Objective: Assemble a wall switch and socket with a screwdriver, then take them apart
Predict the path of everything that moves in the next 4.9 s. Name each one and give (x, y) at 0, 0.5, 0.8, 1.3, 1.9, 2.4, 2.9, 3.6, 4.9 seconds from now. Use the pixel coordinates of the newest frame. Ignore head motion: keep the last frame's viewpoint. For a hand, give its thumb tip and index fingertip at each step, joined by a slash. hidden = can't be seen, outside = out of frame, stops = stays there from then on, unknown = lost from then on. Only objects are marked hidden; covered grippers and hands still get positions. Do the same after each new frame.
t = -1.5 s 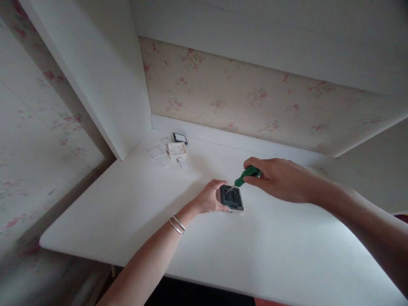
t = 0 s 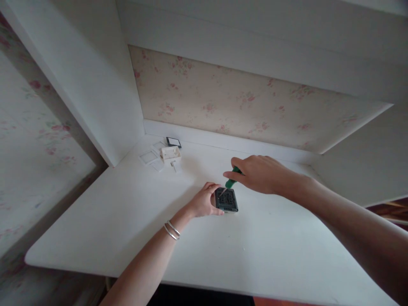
right hand: (229, 174)/(237, 171) (228, 176)/(240, 172) (232, 178)/(235, 172) (229, 173)/(232, 167) (229, 176)/(228, 169) (224, 172)/(231, 167) (228, 177)/(223, 168) (220, 171)/(222, 162) (224, 172)/(231, 164)

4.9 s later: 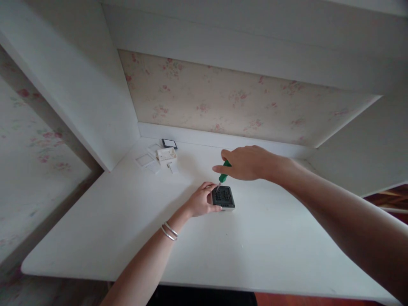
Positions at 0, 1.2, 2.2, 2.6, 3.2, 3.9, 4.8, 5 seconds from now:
right hand: (218, 170)/(225, 162) (221, 174)/(223, 165) (221, 171)/(229, 164) (216, 170)/(230, 164) (220, 168)/(225, 161) (222, 170)/(223, 160) (227, 170)/(222, 154) (227, 169)/(222, 156)

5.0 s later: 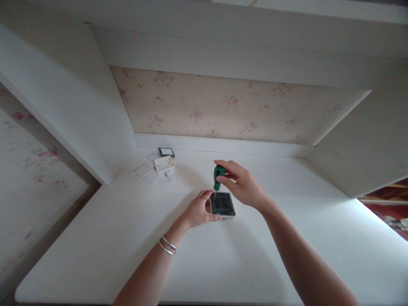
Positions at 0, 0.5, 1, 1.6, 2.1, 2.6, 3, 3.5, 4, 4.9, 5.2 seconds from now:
green-handled screwdriver: (217, 181) (219, 183) (222, 182) (222, 184) (221, 184) (229, 182) (257, 200) (267, 225) (268, 229) (256, 222) (254, 223)
left hand: (221, 219)/(217, 193) (222, 220)/(217, 193) (222, 220)/(217, 192) (222, 221)/(218, 193) (222, 220)/(218, 193) (224, 224)/(218, 192) (168, 187)/(170, 184) (165, 177)/(166, 179) (163, 178)/(166, 179) (206, 214)/(205, 206) (207, 218)/(208, 209)
right hand: (220, 177)/(214, 164) (222, 178)/(217, 166) (222, 176)/(221, 163) (221, 180)/(217, 166) (219, 183)/(220, 170) (232, 180)/(234, 166) (276, 198)/(277, 195) (287, 226)/(287, 222) (288, 230)/(288, 225) (278, 228)/(282, 221) (275, 230)/(282, 221)

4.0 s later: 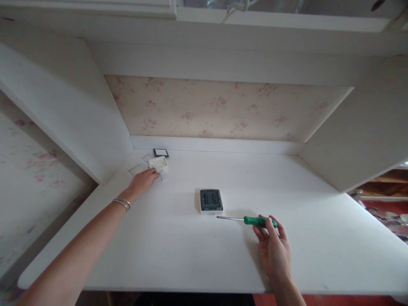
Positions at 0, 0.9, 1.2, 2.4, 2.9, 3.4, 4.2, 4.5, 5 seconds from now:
green-handled screwdriver: (251, 221) (237, 213) (234, 214) (228, 225) (229, 224) (231, 224) (233, 224) (230, 221) (223, 176)
small metal screw: hidden (190, 206) (192, 211) (193, 214) (195, 215) (196, 214) (197, 214) (204, 212) (217, 195)
left hand: (156, 177)/(158, 178) (192, 208)/(193, 201) (193, 212)/(195, 203) (194, 215)/(197, 207) (198, 219)/(200, 208) (198, 220)/(200, 208) (201, 216)/(203, 214) (206, 215)/(209, 213) (219, 194)/(221, 195)
right hand: (268, 221)/(270, 217) (254, 218)/(260, 211) (250, 219)/(258, 211) (239, 236)/(249, 226) (241, 235)/(250, 223) (242, 235)/(251, 222) (245, 237)/(255, 225) (239, 235)/(235, 221) (225, 175)/(222, 164)

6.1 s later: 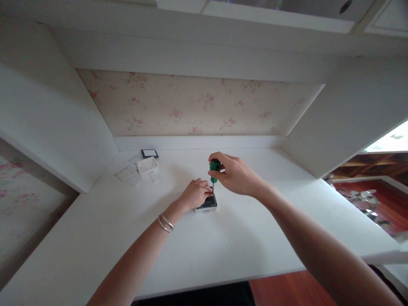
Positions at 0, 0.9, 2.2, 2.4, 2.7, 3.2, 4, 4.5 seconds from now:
left hand: (212, 193)/(213, 195) (202, 209)/(199, 187) stops
right hand: (212, 172)/(209, 163) (215, 173)/(212, 165) (204, 171)/(205, 165) (206, 173)/(198, 166) (209, 169)/(201, 157) (210, 172)/(211, 165) (208, 176)/(205, 164) (210, 174)/(201, 162)

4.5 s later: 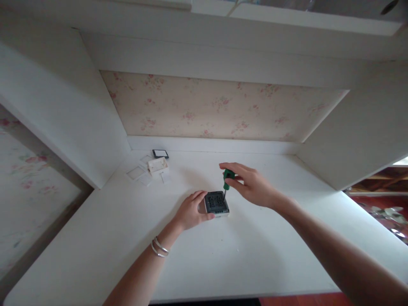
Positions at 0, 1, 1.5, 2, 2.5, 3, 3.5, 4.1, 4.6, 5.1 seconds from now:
green-handled screwdriver: (227, 183) (235, 186) (233, 186) (231, 184) (230, 185) (236, 185) (235, 181) (233, 183) (231, 183) (228, 183)
right hand: (229, 179)/(219, 166) (241, 187)/(233, 168) (236, 185)/(228, 172) (234, 187)/(229, 170) (237, 185)/(227, 171) (235, 184)/(233, 171) (236, 185)/(231, 167) (236, 180)/(232, 172) (229, 183)/(233, 175) (228, 183)/(221, 172)

